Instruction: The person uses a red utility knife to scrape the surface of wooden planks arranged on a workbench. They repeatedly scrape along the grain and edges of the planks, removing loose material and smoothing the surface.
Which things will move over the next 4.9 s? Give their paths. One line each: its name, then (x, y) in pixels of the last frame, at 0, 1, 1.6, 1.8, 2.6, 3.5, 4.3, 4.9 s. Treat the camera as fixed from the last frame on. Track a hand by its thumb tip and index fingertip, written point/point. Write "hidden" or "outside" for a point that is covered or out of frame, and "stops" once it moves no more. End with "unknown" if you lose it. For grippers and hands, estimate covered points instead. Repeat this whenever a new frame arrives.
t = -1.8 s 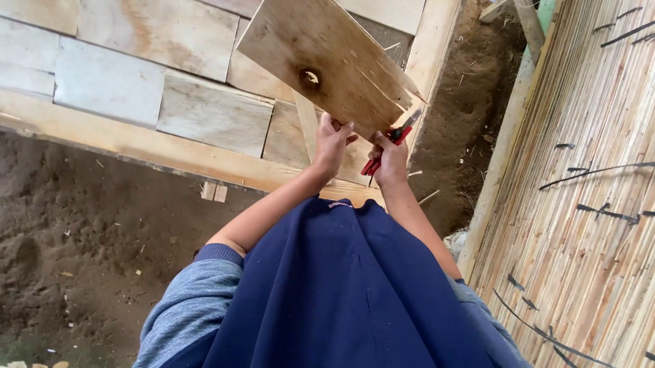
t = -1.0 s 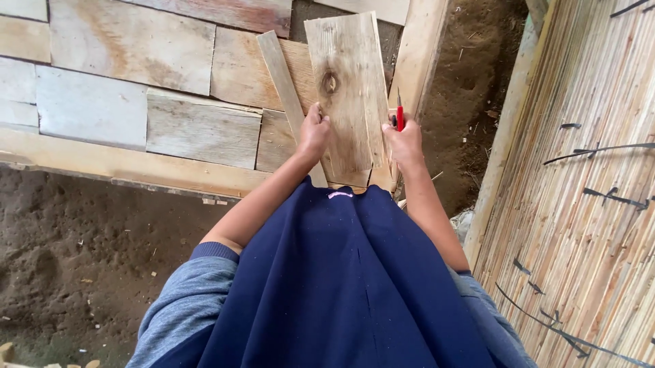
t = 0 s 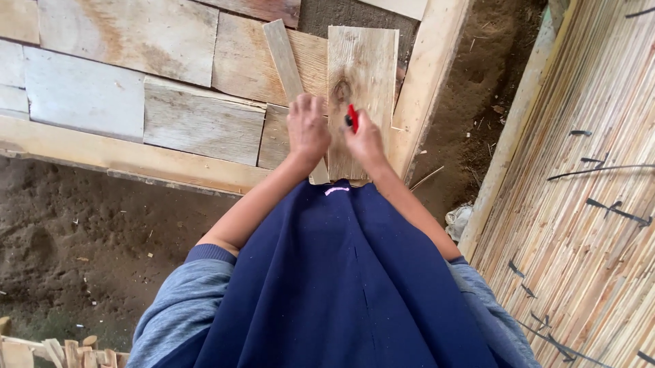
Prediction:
red utility knife: (352, 118) (339, 127) (356, 133) (355, 135) (354, 162) (354, 176) (357, 167) (363, 165)
narrow wooden guide strip: (294, 94) (342, 80) (361, 96) stops
left hand: (319, 126)/(321, 104) (313, 124)/(319, 108) (349, 97)/(357, 83) (353, 99)/(359, 92) (358, 120)/(363, 82) (357, 124)/(364, 82) (358, 135)/(363, 77) (360, 134)/(363, 78)
right hand: (339, 130)/(349, 122) (327, 144)/(347, 129) (351, 145)/(367, 132) (349, 146)/(367, 131) (344, 175)/(369, 149) (346, 186)/(367, 156) (346, 177)/(368, 161) (361, 176)/(369, 166)

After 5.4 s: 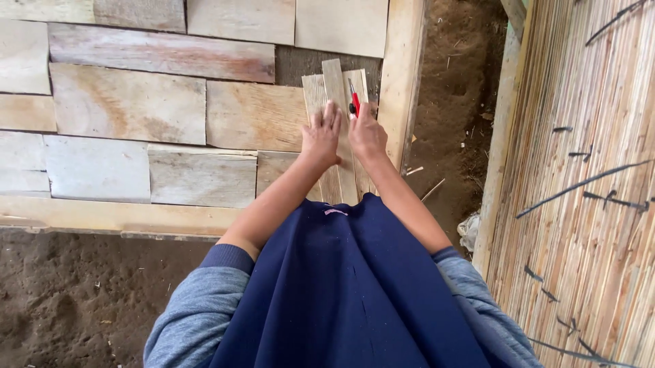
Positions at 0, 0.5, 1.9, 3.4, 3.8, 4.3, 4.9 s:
red utility knife: (355, 101) (347, 86) (355, 159) (364, 218) (369, 228) (370, 145) (396, 157)
wide thin wooden plank with a knot: (340, 138) (340, 138) (340, 138) (340, 138) (340, 138) (340, 138) (325, 136)
thin wood offcut: hidden hidden hidden hidden hidden (361, 123) (388, 139)
left hand: (340, 166)/(339, 112) (339, 165)/(338, 112) (346, 170)/(339, 113) (341, 188)/(342, 135) (350, 194)/(342, 134) (344, 193)/(342, 138) (341, 166)/(343, 137)
right hand: (351, 119)/(356, 115) (343, 105)/(351, 100) (360, 178)/(362, 173) (366, 237)/(368, 233) (372, 247)/(377, 243) (366, 157)/(376, 151) (393, 172)/(401, 160)

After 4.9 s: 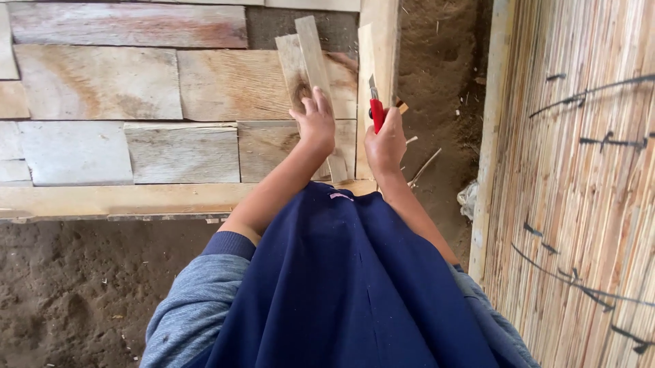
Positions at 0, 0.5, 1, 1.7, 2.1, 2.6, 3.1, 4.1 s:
red utility knife: (377, 110) (412, 177) (339, 151) (326, 140) (334, 148) (352, 139) (397, 103) (422, 61)
wide thin wooden plank with a knot: (303, 97) (312, 115) (304, 109) (302, 102) (261, 64) (244, 81) (307, 64) (370, 79)
narrow wooden guide strip: (321, 97) (328, 105) (323, 102) (320, 96) (321, 92) (306, 117) stops
thin wood offcut: (367, 92) (401, 158) hidden hidden hidden hidden hidden hidden
left hand: (322, 128)/(322, 97) (389, 172)/(399, 164) (311, 142)/(308, 132) (304, 116)/(300, 118) (259, 93)/(258, 88) (262, 79)/(274, 80) (300, 87)/(297, 78) (296, 82)/(311, 78)
right hand: (376, 127)/(383, 113) (407, 187)/(417, 179) (330, 162)/(346, 149) (325, 153)/(339, 142) (329, 161)/(341, 146) (347, 118)/(335, 125) (382, 86)/(392, 78) (411, 49)/(410, 55)

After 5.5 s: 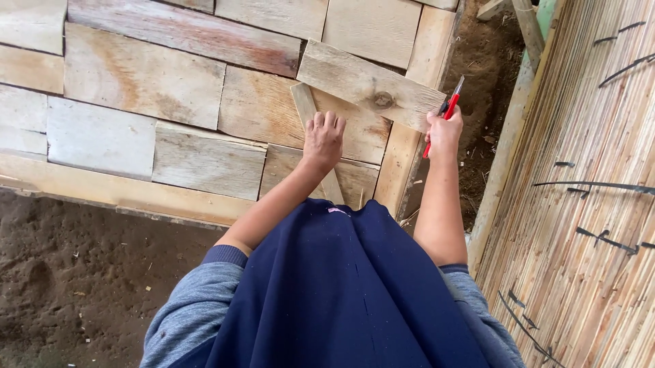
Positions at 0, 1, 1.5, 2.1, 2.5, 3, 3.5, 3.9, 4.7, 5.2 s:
red utility knife: (449, 109) (449, 80) (452, 80) (448, 81) (442, 84) (416, 106) (329, 179) (325, 179) (404, 136) (403, 127)
narrow wooden guide strip: (317, 143) (314, 135) (314, 135) (314, 135) (314, 135) (314, 135) (317, 139) (316, 144) (389, 108) (394, 96)
left hand: (335, 137)/(338, 130) (346, 115)/(344, 85) (345, 115)/(344, 84) (342, 115)/(338, 83) (342, 114)/(339, 84) (363, 108)/(378, 82) (308, 112)/(321, 108) (301, 133)/(311, 130) (378, 115)/(390, 94) (398, 97)/(404, 71)
right hand: (431, 114)/(440, 105) (432, 90)/(441, 77) (437, 90)/(444, 77) (433, 89)/(442, 77) (431, 94)/(441, 81) (401, 105)/(411, 109) (326, 191)/(338, 176) (326, 194)/(336, 180) (387, 137)/(397, 139) (392, 126)/(401, 127)

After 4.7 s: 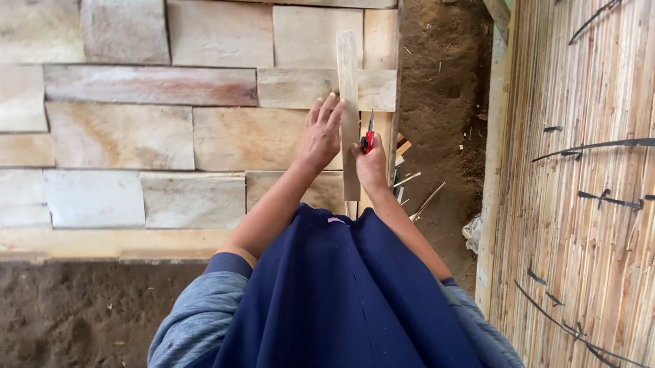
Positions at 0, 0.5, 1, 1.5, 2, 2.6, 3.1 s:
red utility knife: (368, 139) (369, 130) (347, 133) (344, 136) stops
narrow wooden guide strip: (349, 116) (354, 102) stops
left hand: (337, 125)/(343, 103) (355, 103)/(355, 77) stops
right hand: (353, 143)/(362, 143) (357, 132)/(366, 130) (340, 143)/(356, 132) (340, 142)/(355, 130) (339, 140)/(354, 132) stops

